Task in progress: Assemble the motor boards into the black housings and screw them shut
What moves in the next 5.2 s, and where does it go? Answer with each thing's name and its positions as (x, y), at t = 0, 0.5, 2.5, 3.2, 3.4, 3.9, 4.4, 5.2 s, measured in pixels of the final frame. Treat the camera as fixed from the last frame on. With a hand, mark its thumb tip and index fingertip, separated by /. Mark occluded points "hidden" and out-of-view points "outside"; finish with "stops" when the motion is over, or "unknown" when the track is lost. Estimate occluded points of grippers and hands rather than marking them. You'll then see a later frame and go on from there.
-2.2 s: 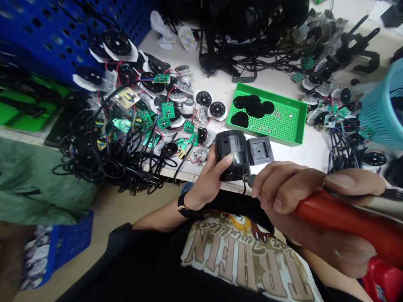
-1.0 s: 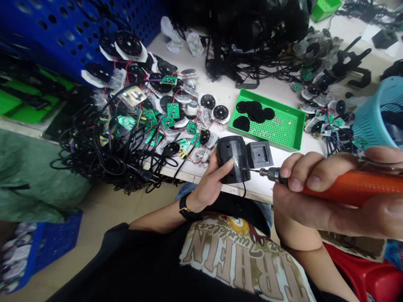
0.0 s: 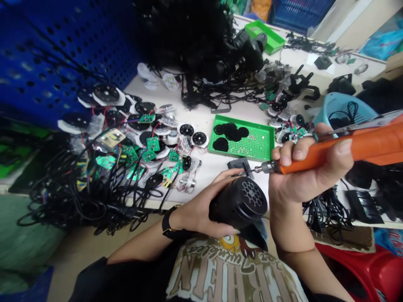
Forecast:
black cylindrical housing: (239, 204) (256, 186) (228, 175) (222, 181) (221, 180) (221, 179) (224, 179) (226, 179)
orange electric screwdriver: (343, 149) (352, 99) (275, 176) (276, 208) (280, 209) (282, 205) (272, 223) (258, 225)
left hand: (236, 237)/(247, 177) (253, 212)/(262, 166) (226, 172)/(228, 161) (223, 185)/(217, 160) (221, 183)/(214, 160) (221, 182)/(214, 160) (225, 182)/(214, 158) (228, 180)/(225, 162)
right hand: (349, 137)/(318, 130) (324, 121)/(312, 113) (328, 164)/(293, 153) (331, 201)/(295, 172) (315, 185)/(295, 177) (349, 177)/(304, 174) (293, 214)/(278, 196) (288, 213)/(267, 200)

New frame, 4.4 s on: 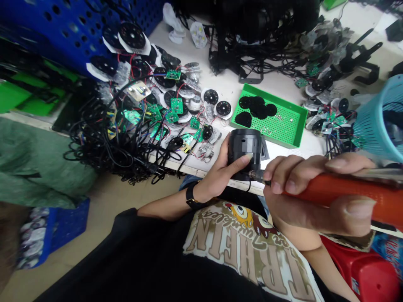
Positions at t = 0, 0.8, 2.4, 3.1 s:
black cylindrical housing: (244, 154) (246, 154) (230, 155) (228, 158)
orange electric screwdriver: (343, 193) (317, 193) (373, 100) (267, 50)
left hand: (247, 156)/(236, 131) (251, 154)/(248, 137) (222, 149)/(239, 152) (227, 158)/(230, 145)
right hand: (362, 191)/(335, 172) (342, 191)/(318, 174) (309, 114)/(322, 102) (267, 159)/(285, 145)

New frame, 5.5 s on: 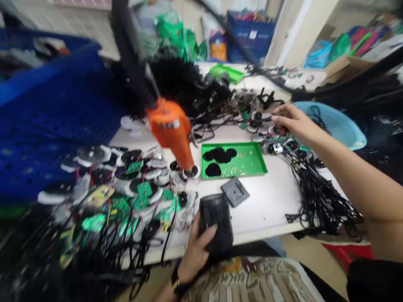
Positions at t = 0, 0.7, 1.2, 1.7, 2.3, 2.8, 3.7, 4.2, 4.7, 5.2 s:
black cylindrical housing: (216, 223) (227, 270) (221, 242) (232, 251) (244, 267) (235, 255) (224, 239) (227, 261) stops
black U-shaped bracket: (268, 118) (255, 246) (257, 225) (260, 232) (269, 255) (263, 241) (258, 240) (257, 254) (260, 253) (261, 252)
left hand: (215, 225)/(211, 203) (235, 285)/(243, 230) (216, 233)/(226, 213) (237, 256)/(240, 229) (253, 292)/(249, 251) (238, 256)/(241, 230) (206, 251)/(208, 216) (230, 286)/(229, 238) (230, 279)/(228, 232) (230, 274)/(230, 233)
right hand: (270, 118)/(268, 115) (242, 225)/(232, 229) (247, 250)/(234, 199) (259, 252)/(237, 209) (266, 271)/(243, 236) (262, 258)/(248, 221) (240, 253)/(244, 215) (244, 278)/(240, 232) (244, 275)/(238, 227) (245, 280)/(240, 230)

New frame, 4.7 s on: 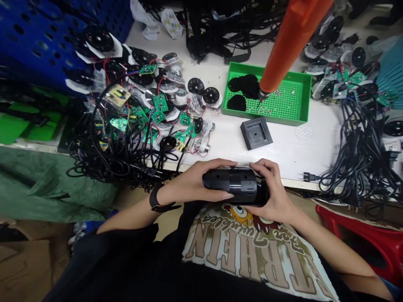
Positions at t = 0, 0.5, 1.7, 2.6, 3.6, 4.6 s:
black cylindrical housing: (231, 185) (232, 185) (231, 179) (240, 203) (242, 206) (244, 184)
black U-shaped bracket: (264, 191) (265, 191) (268, 182) (270, 206) (265, 209) (278, 181)
left hand: (230, 198)/(237, 166) (230, 195)/(238, 168) (234, 181)/(237, 160) (237, 219)/(253, 188) (245, 212)/(247, 191) (259, 181)/(261, 171)
right hand: (242, 201)/(249, 164) (242, 204)/(250, 167) (254, 199)/(264, 196) (256, 207)/(254, 200) (251, 209)/(249, 207) (274, 89)/(324, 32)

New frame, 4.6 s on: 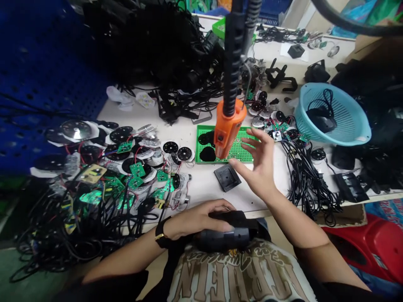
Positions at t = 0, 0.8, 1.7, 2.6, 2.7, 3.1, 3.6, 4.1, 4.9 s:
black cylindrical housing: (224, 233) (220, 220) (223, 231) (226, 247) stops
orange electric screwdriver: (227, 128) (261, 131) (280, 157) (296, 184) (295, 186) (284, 205) (292, 184) (297, 185) (293, 188)
black U-shaped bracket: (249, 223) (245, 213) (250, 225) (255, 241) stops
left hand: (234, 230)/(237, 214) (228, 216)/(234, 203) (231, 234)/(239, 208) (235, 251)/(241, 217) (235, 249)/(242, 217) (236, 250)/(244, 223) stops
right hand: (228, 163)/(247, 134) (232, 139)/(235, 138) (260, 160)/(256, 158) (266, 194)/(258, 180) (270, 192)/(263, 179) (260, 196)/(262, 195) (263, 192)/(260, 184) (263, 197)/(258, 187) (261, 197)/(254, 189)

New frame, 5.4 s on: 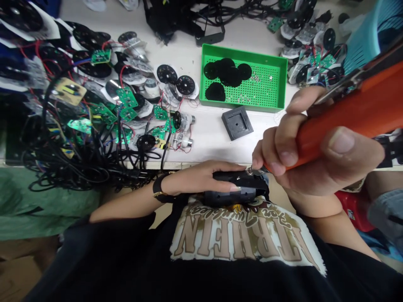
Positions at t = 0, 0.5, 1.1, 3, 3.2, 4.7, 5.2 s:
orange electric screwdriver: (349, 116) (341, 106) (337, 99) (290, 138) (283, 140) (178, 14) (178, 14)
black U-shaped bracket: (261, 184) (259, 183) (259, 183) (268, 191) (268, 196) hidden hidden
left hand: (238, 190)/(249, 173) (239, 189)/(248, 180) (240, 190)/(241, 186) (230, 167)/(237, 170) (225, 204)/(246, 172) unknown

